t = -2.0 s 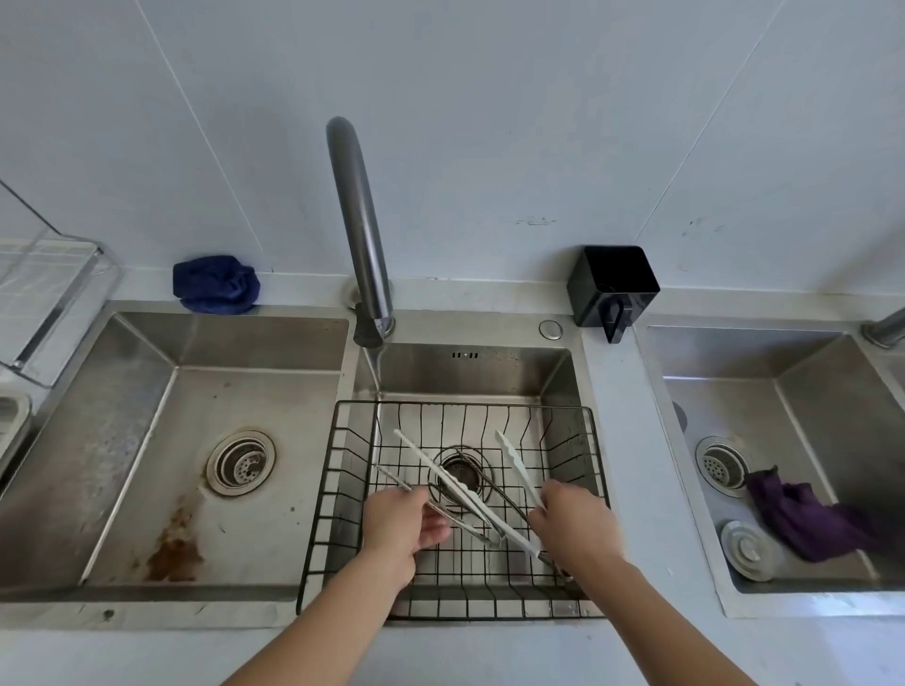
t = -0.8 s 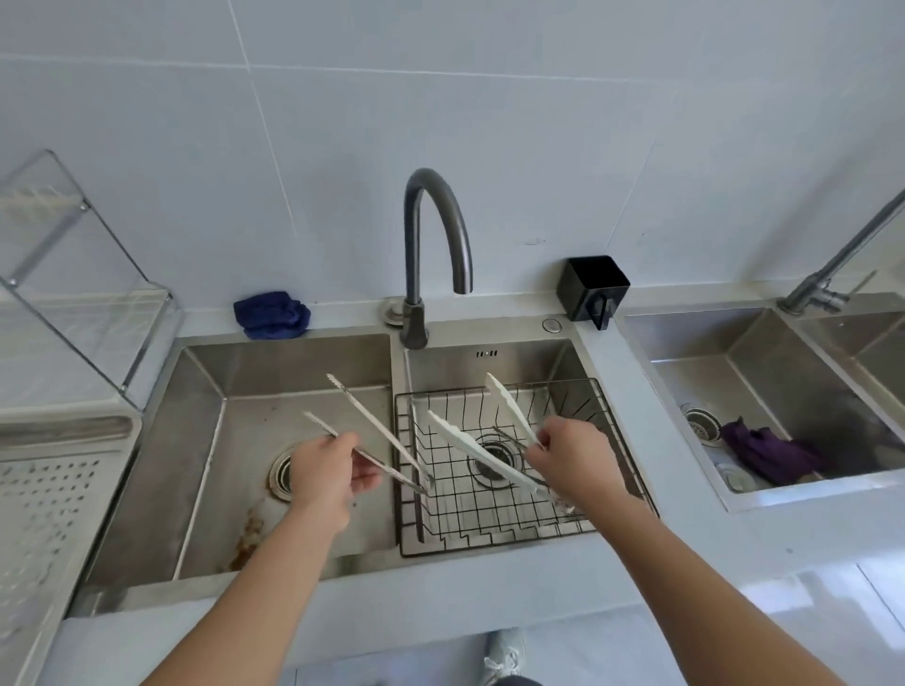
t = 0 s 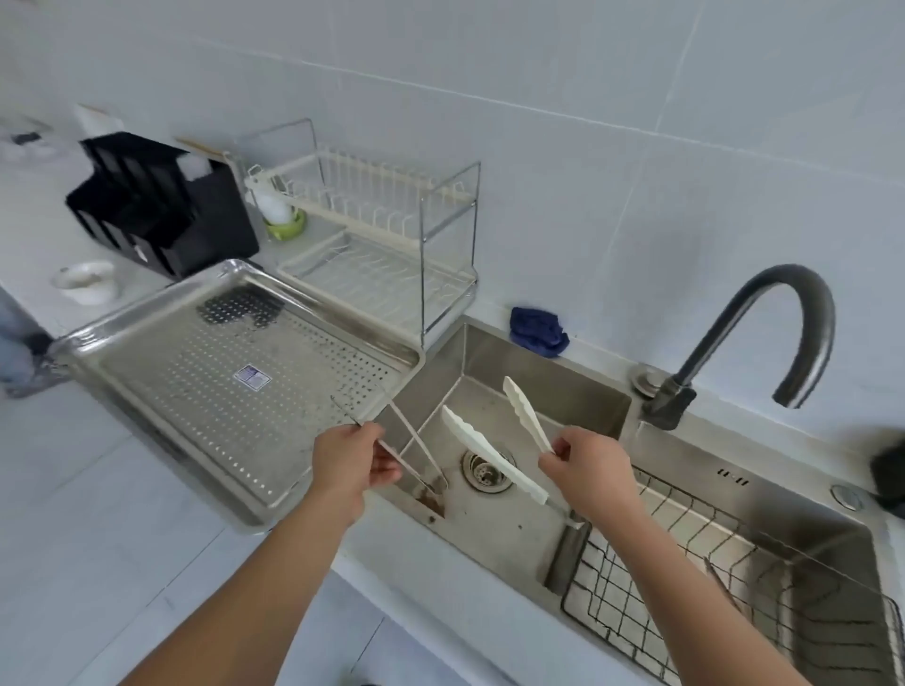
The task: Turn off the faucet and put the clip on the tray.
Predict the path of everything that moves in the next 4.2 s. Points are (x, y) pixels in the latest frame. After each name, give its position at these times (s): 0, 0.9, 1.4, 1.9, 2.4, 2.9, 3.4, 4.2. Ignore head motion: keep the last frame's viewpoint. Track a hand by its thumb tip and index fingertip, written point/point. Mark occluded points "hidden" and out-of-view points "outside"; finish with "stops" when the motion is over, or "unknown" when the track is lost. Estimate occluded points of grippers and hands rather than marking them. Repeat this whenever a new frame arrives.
slim metal tongs: (396, 453) (223, 403) (227, 364) (240, 355) stops
white-tipped tongs: (516, 450) (327, 389) (312, 375) (301, 387) (304, 388) (304, 378) stops
left hand: (381, 434)/(387, 441) (206, 372)/(207, 387) (223, 342)/(215, 359) (246, 332)/(238, 343) (243, 341)/(251, 325) (250, 339)/(264, 313) (309, 374)/(336, 341) (518, 537)/(542, 489)
right hand: (549, 457)/(560, 468) (336, 386)/(341, 393) (321, 379)/(320, 383) (303, 398)/(292, 403) (304, 400)/(296, 404) (302, 383)/(323, 384) (345, 432)/(366, 437) (598, 628)/(612, 632)

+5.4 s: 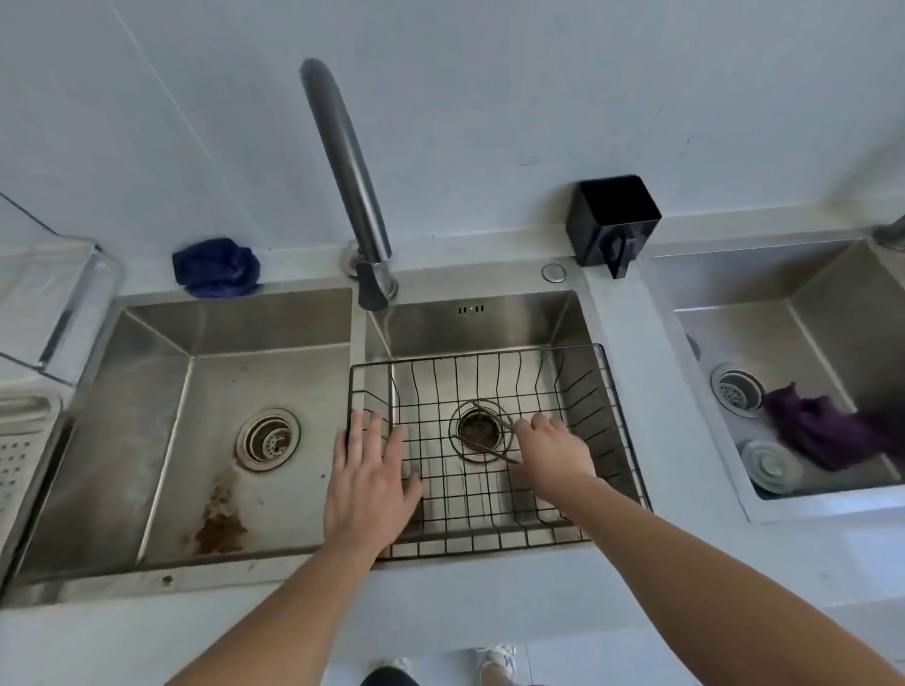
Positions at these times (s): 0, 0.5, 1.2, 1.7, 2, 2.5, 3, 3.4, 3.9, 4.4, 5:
V-shaped metal tongs: (502, 451) (454, 411) (166, 521) outside outside outside outside outside outside outside outside
left hand: (413, 473)/(392, 432) (415, 445)/(397, 421) (168, 541)/(172, 514) outside outside outside outside outside outside outside outside
right hand: (512, 463)/(521, 430) (461, 441)/(472, 407) (177, 571)/(189, 532) outside outside outside outside outside outside outside outside

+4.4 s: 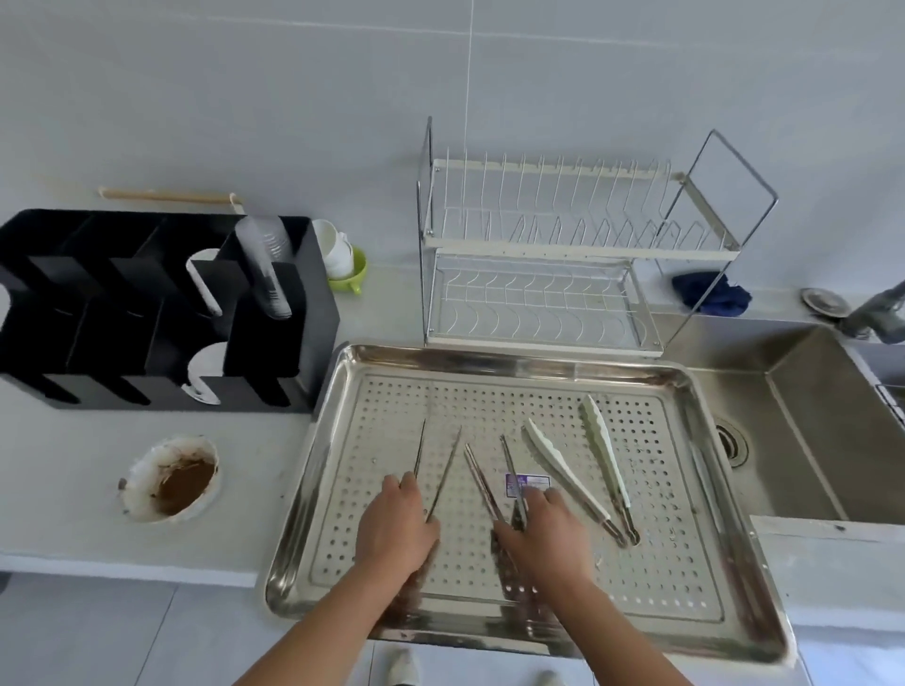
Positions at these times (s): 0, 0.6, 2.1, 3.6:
slim metal tongs: (428, 484) (410, 478) stops
white-tipped tongs: (590, 474) (590, 474) (584, 462) (546, 488)
V-shaped metal tongs: (501, 495) (474, 481) (473, 492) (473, 492)
left hand: (432, 513)/(414, 481) (423, 492)/(394, 454) (389, 478)/(378, 446) (384, 482)/(379, 444)
right hand: (499, 521)/(518, 502) (458, 499)/(491, 479) (533, 469)/(560, 447) (513, 498)/(582, 468)

